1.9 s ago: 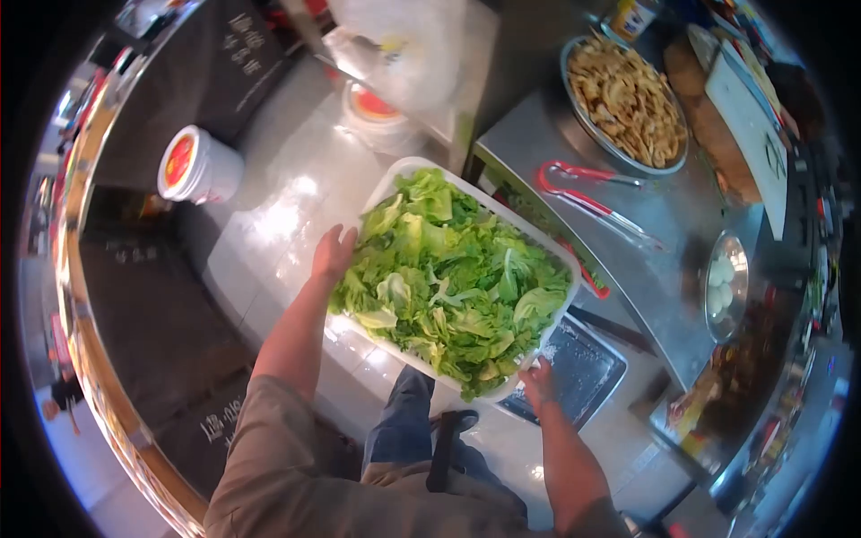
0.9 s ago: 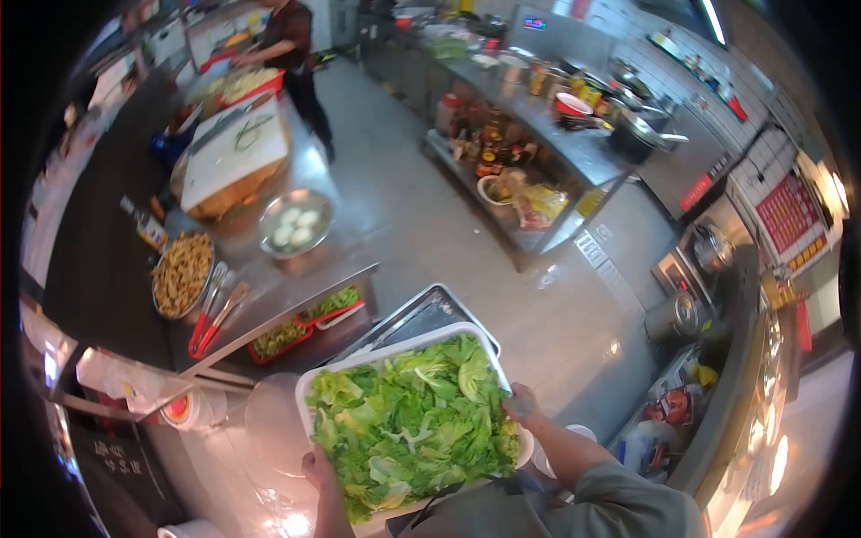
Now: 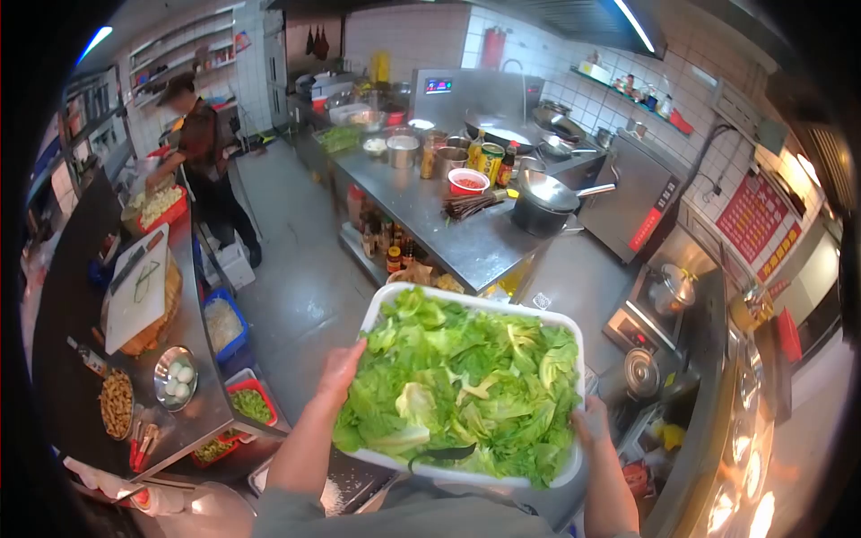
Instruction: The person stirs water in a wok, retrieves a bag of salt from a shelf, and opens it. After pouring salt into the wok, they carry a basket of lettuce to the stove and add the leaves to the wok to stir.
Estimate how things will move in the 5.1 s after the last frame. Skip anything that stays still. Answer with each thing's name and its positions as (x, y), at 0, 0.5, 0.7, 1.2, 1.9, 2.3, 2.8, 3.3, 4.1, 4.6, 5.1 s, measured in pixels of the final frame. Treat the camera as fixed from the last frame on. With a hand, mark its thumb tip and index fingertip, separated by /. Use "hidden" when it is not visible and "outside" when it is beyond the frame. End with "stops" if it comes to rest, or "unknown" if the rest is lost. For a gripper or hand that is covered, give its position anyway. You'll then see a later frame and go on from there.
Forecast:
white plastic lettuce basket: (464, 386) (470, 361) (462, 350) (451, 315) stops
bunch of green lettuce leaves: hidden hidden hidden hidden hidden hidden (452, 271) (450, 270) (444, 266) (451, 269) (454, 243)
left hand: (366, 335)/(369, 350) (391, 314)/(387, 323) (388, 303)/(381, 315) (398, 258)/(387, 240) (437, 286)/(425, 239) (425, 279)/(393, 247) (434, 281)/(386, 261) (444, 290)/(394, 278) (475, 309)/(423, 286) (480, 318)/(444, 287) (479, 287)/(456, 260)
right hand: (574, 412)/(570, 402) (560, 409)/(561, 397) (545, 399)/(549, 390) (517, 373)/(524, 365) (462, 338)/(493, 305) (507, 312)/(517, 263) (492, 301)/(500, 255) (490, 294)/(483, 257) (478, 295)/(461, 283) (489, 297)/(474, 295) (482, 272)/(465, 263)

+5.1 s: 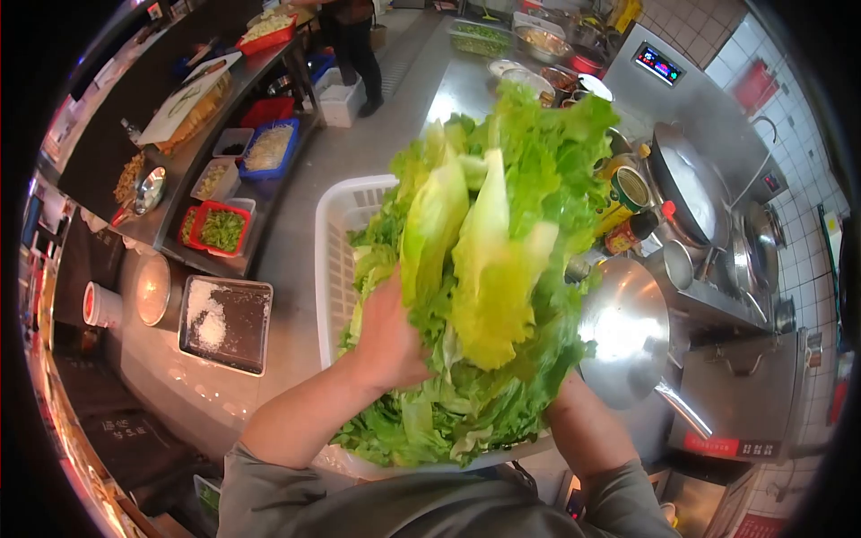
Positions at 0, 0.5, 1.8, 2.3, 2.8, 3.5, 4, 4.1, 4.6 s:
bunch of green lettuce leaves: (491, 242) (463, 140) (731, 186) (752, 196) (680, 177) (671, 195) stops
long steel ladle: hidden hidden (708, 237) (708, 237) (708, 237) (703, 242) (724, 242) (726, 238) (745, 164)
left hand: (457, 341)/(455, 273) (486, 298)/(482, 211) (789, 247)/(797, 211) (782, 224)/(786, 189) (714, 207)/(709, 182) (734, 255)/(734, 250) (734, 259)/(733, 253) stops
right hand: (498, 316)/(492, 282) (540, 271)/(533, 195) (818, 251)/(815, 241) (802, 222)/(800, 210) (735, 213)/(732, 197) (717, 268)/(709, 265) (755, 267)/(752, 252) (762, 273)/(758, 253) (761, 206)/(762, 191)

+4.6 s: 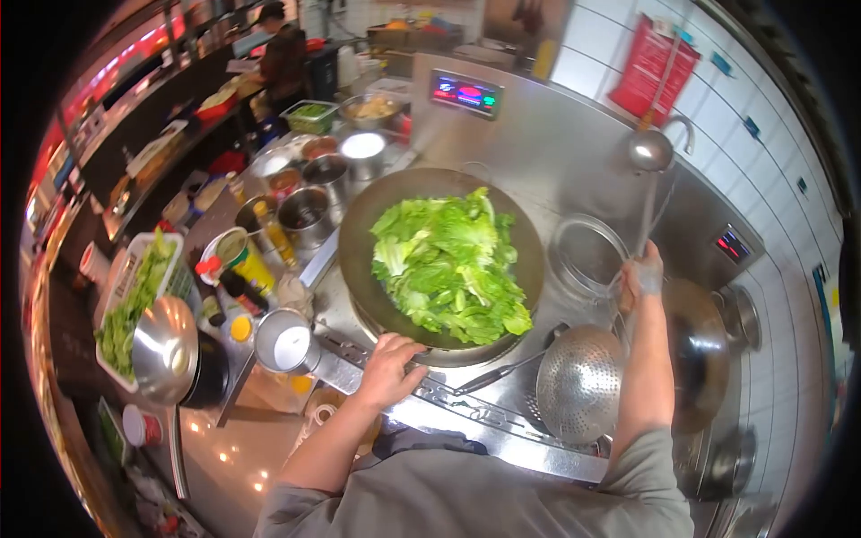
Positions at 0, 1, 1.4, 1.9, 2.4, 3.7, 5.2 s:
long steel ladle: (648, 208) (532, 302) (523, 294) (532, 273) (489, 309) (465, 278) hidden
left hand: (423, 369)/(422, 350) (407, 381)/(409, 351) (353, 433)/(348, 418) (336, 486)/(330, 485) (334, 492)/(329, 491) (338, 473)/(333, 471) unknown
right hand: (628, 269)/(641, 240) (557, 353)/(538, 324) (579, 366)/(559, 340) (570, 361)/(566, 328) (480, 339)/(474, 331) (511, 356)/(498, 326) unknown

